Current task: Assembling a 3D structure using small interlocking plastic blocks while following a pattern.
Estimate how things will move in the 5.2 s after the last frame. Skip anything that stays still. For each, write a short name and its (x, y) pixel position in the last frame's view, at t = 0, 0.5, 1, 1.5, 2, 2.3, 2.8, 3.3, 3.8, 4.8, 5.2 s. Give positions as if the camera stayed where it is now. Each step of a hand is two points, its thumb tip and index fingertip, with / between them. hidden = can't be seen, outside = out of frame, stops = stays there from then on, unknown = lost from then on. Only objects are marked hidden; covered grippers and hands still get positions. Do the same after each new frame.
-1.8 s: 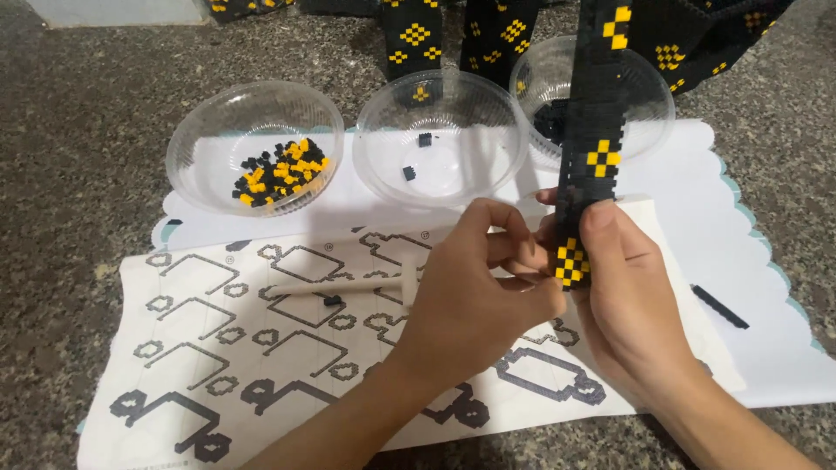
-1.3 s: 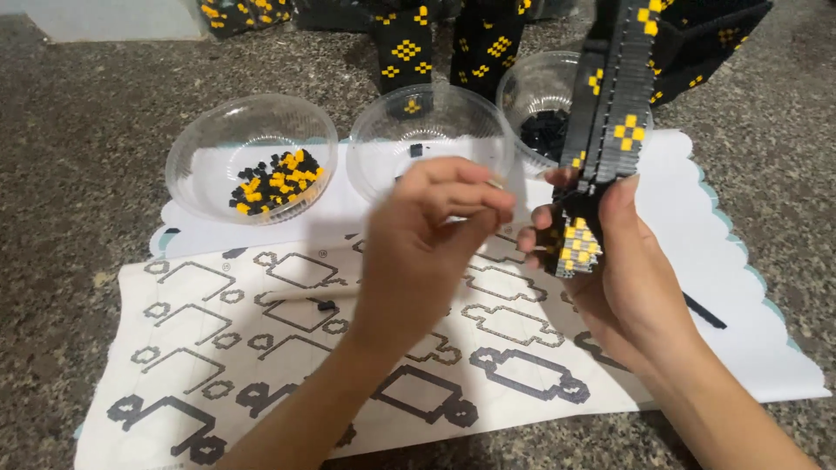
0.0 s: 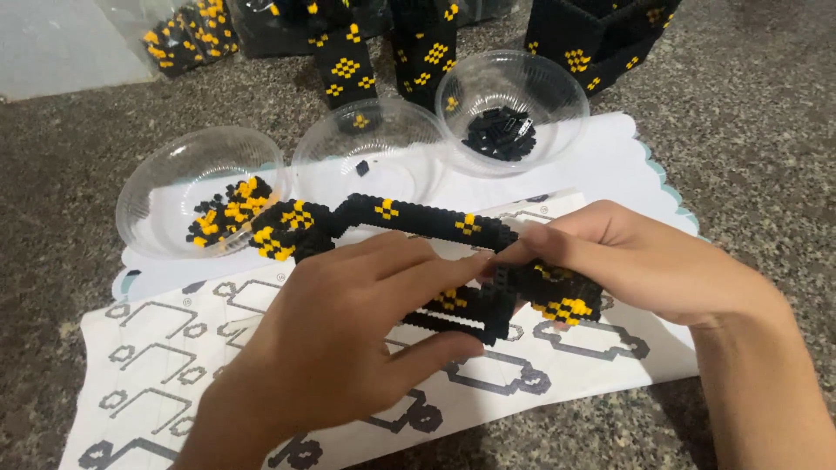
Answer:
black and yellow block frame: (428, 255) (437, 224) (481, 227) (525, 269) (490, 273) (449, 252) (404, 245) (363, 258) (341, 255) (363, 264) (311, 263)
left hand: (474, 342)/(484, 261) (489, 302)/(453, 230) (537, 337)/(512, 270) (515, 312)/(512, 273) (493, 299)/(511, 239) (448, 318)/(452, 211) (458, 341)/(439, 226) (395, 358)/(374, 214) (457, 349)/(359, 231) (414, 326)/(423, 261) (451, 358)/(380, 245)
right hand: (522, 231)/(482, 282) (661, 147)/(517, 148) (648, 172)/(537, 127) (645, 190)/(593, 147) (613, 266)/(540, 151) (604, 235)/(488, 134) (582, 268)/(446, 170) (524, 347)/(416, 227) (432, 316)/(390, 237) (469, 348)/(430, 261) (448, 345)/(379, 274)

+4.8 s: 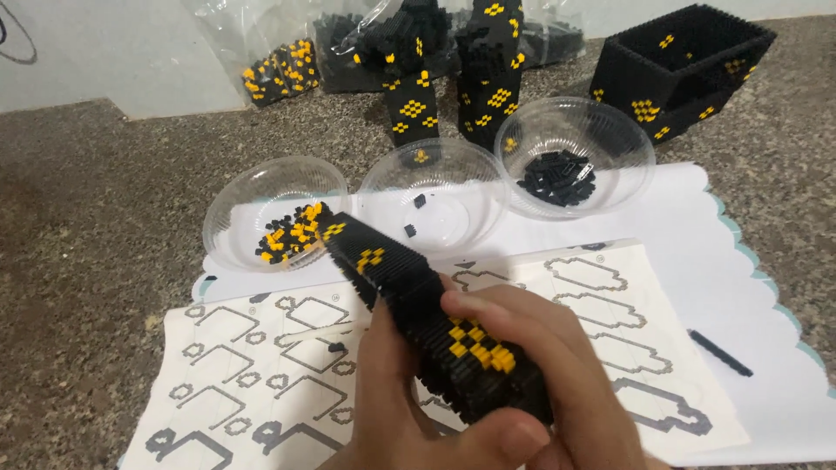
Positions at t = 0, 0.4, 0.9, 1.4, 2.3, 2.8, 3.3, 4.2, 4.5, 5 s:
black and yellow block frame: (418, 307) (372, 301) (340, 293) (275, 272) (372, 210) (393, 207) (402, 212) (334, 235) (350, 197) (421, 156)
left hand: (460, 373)/(472, 308) (493, 408)/(433, 287) (528, 440)/(421, 305) (505, 449)/(452, 298) (483, 421)/(472, 262) (489, 416)/(479, 273) (493, 413)/(483, 274) (508, 357)/(479, 280) (504, 354)/(464, 260) (508, 376)/(465, 235)
right hand: (511, 403)/(480, 310) (492, 398)/(431, 318) (531, 452)/(486, 350) (522, 439)/(484, 370) (547, 394)/(532, 326) (552, 403)/(527, 337) (538, 400)/(514, 343) (548, 373)/(529, 325) (526, 396)/(562, 269) (502, 369)/(526, 252)

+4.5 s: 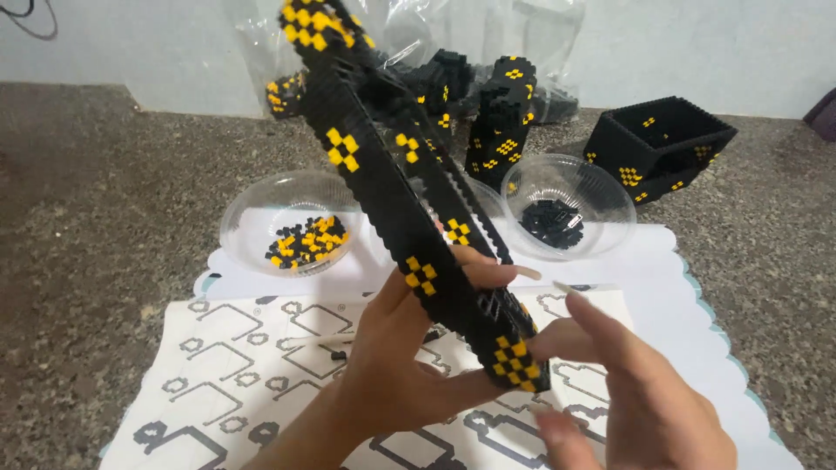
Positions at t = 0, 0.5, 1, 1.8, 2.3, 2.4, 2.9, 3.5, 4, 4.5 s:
black and yellow block frame: (405, 215) (474, 191) (522, 194) (477, 214) (502, 222) (511, 214) (548, 231) (528, 223) (523, 222) (531, 215)
left hand: (524, 365)/(505, 280) (527, 383)/(503, 260) (508, 353)/(517, 276) (469, 306)/(472, 289) (486, 323)/(479, 318) (496, 331)/(482, 329) (507, 344)/(502, 318) (482, 322)/(480, 301) (477, 323)/(477, 297) (471, 319)/(474, 300)
right hand: (539, 403)/(577, 298) (528, 375)/(552, 280) (535, 324)/(549, 275) (490, 371)/(500, 329) (500, 369)/(507, 333) (535, 373)/(537, 324) (619, 260)/(590, 217) (591, 232)/(531, 212) (596, 216)/(557, 215) (604, 241)/(571, 239)

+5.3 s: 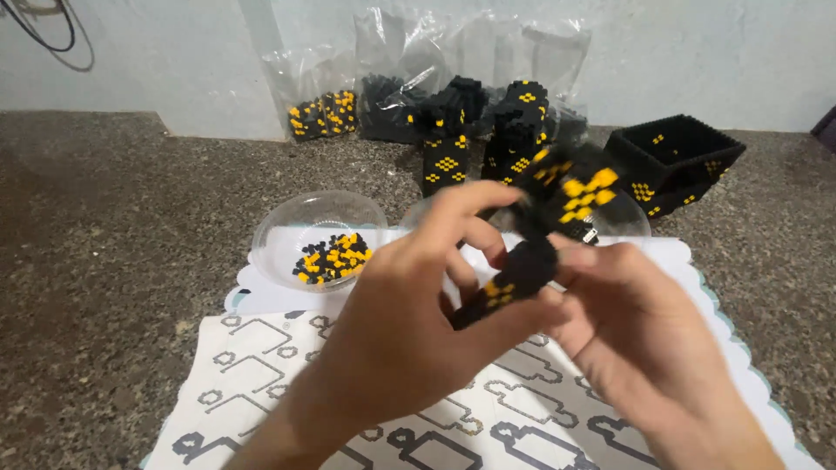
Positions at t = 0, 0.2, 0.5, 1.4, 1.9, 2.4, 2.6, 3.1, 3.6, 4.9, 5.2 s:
black and yellow block frame: (529, 248) (524, 258) (526, 257) (493, 329) (482, 344) (454, 363) (454, 368) (461, 342) (494, 333) (495, 343) (498, 343)
left hand: (563, 310)/(521, 201) (532, 311)/(527, 243) (519, 304)/(523, 235) (497, 275)/(513, 230) (484, 257)/(518, 240) (457, 260)/(468, 275) (455, 263)/(475, 277) (450, 235)/(459, 260) (469, 247)/(481, 222) (493, 282)/(491, 250) (467, 257)/(477, 249)
right hand: (578, 264)/(546, 249) (552, 280)/(527, 271) (530, 276)/(500, 267) (540, 272)/(592, 233) (539, 274)/(539, 249) (509, 292)/(494, 256) (501, 297)/(492, 263) (543, 265)/(576, 184) (600, 239)/(526, 220) (580, 242)/(538, 242) (540, 260)/(521, 230)

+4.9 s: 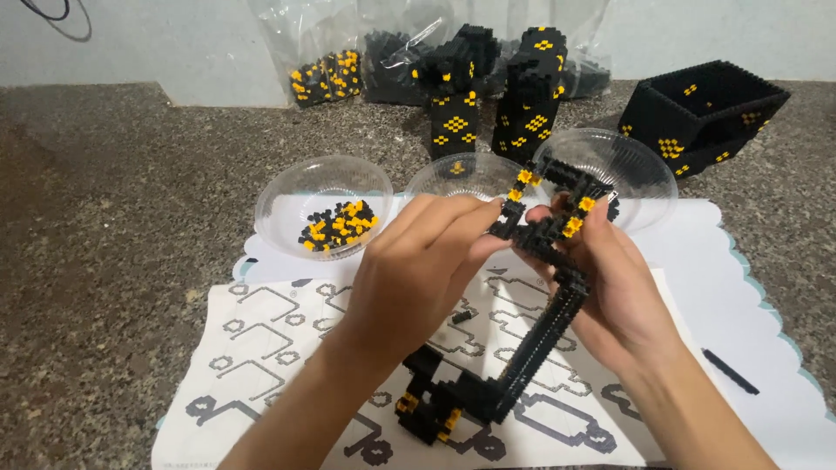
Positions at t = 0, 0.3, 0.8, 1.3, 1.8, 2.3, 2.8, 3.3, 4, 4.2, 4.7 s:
black and yellow block frame: (503, 311) (507, 310) (522, 328) (555, 329) (556, 330) (560, 331) (566, 325) (582, 325) (572, 336) stops
left hand: (501, 245)/(499, 210) (473, 219)/(484, 211) (490, 241)/(499, 236) (504, 257)/(496, 240) (499, 252)/(480, 177) (511, 265)/(485, 175) (488, 251)/(479, 184) (470, 254)/(500, 238) (462, 247)/(475, 249) (479, 257)/(479, 248) (470, 264)/(483, 244)
right hand: (600, 201)/(553, 203) (553, 222)/(533, 190) (525, 242)/(513, 214) (512, 257)/(505, 262) (521, 276)/(509, 255) (496, 277)/(478, 268) (500, 274)/(483, 274) (505, 281)/(514, 295) (503, 275)/(471, 277) (500, 273)/(468, 273) (499, 273)/(466, 286)

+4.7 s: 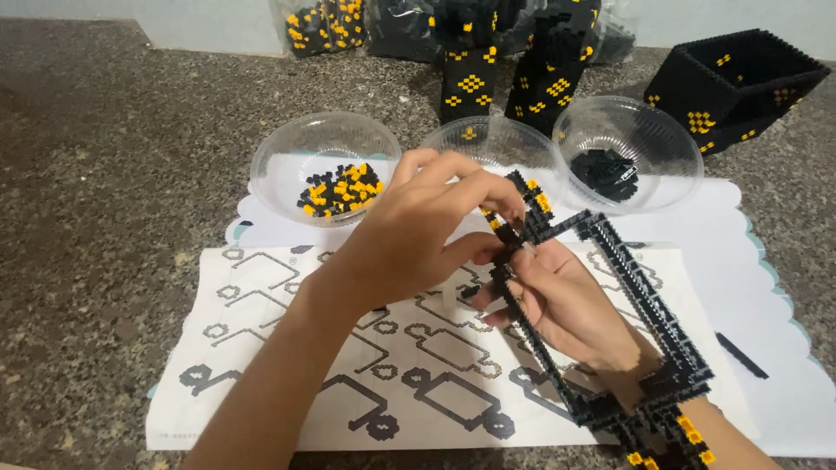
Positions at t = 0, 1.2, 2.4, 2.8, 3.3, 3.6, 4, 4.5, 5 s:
black and yellow block frame: (601, 320) (590, 329) (589, 343) (613, 314) (672, 288) (690, 283) (680, 274) (695, 270) (712, 269)
left hand: (493, 237)/(511, 216) (523, 252)/(524, 256) (503, 264)/(525, 247) (525, 241)/(556, 205) (713, 418)/(693, 354) (686, 389)/(690, 361) (657, 377)/(656, 359) (661, 376)/(678, 344) (699, 401)/(669, 317)
right hand: (518, 248)/(480, 260) (485, 273)/(479, 288) (490, 288)/(484, 280) (505, 250)/(499, 240) (594, 230)/(595, 201) (601, 196)/(609, 218) (622, 191)/(625, 186) (643, 181)/(641, 146) (679, 165)/(679, 153)

